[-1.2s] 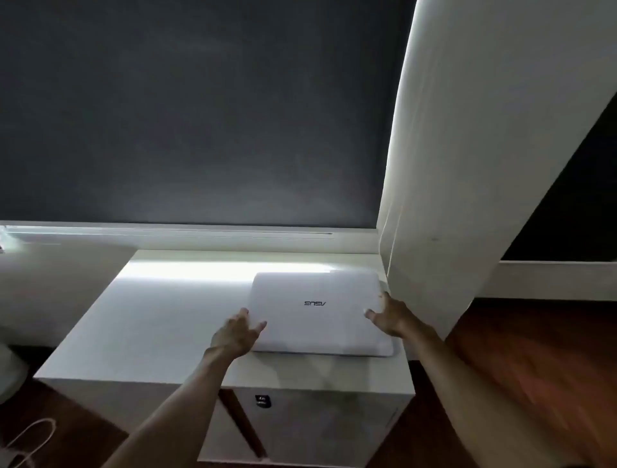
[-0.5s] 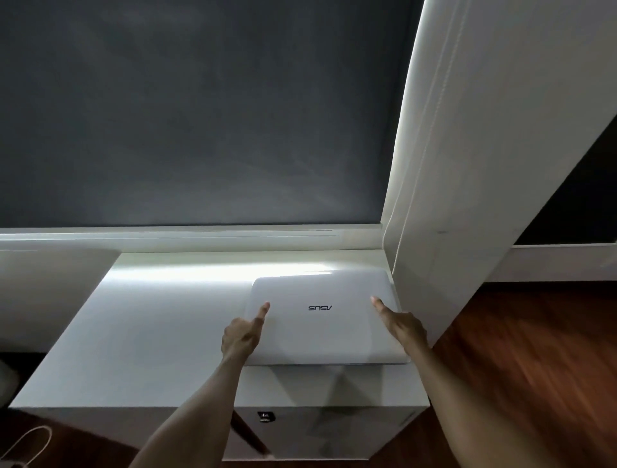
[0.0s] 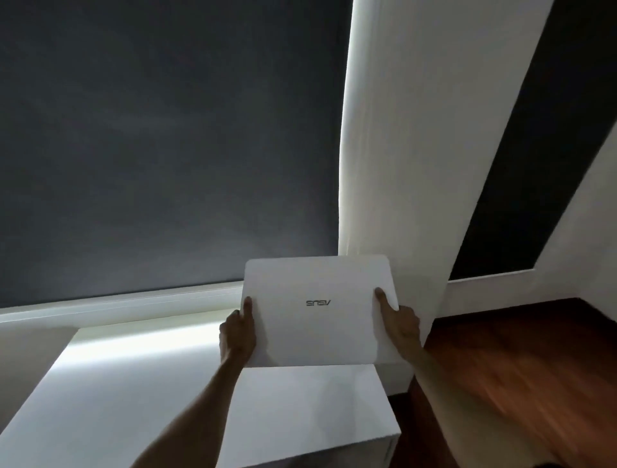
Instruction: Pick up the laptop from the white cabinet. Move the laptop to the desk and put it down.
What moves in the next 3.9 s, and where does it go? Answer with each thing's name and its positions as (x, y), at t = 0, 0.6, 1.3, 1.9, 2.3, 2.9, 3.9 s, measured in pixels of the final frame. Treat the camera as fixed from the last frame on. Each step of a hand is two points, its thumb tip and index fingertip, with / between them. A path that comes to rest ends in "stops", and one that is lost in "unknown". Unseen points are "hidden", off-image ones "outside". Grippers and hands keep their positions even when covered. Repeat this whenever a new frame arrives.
white ASUS laptop: (321, 311) (495, 295) outside outside outside outside outside
left hand: (247, 298)/(249, 322) (401, 256)/(402, 282) outside outside outside outside outside
right hand: (379, 288)/(383, 310) (614, 301)/(596, 329) unknown

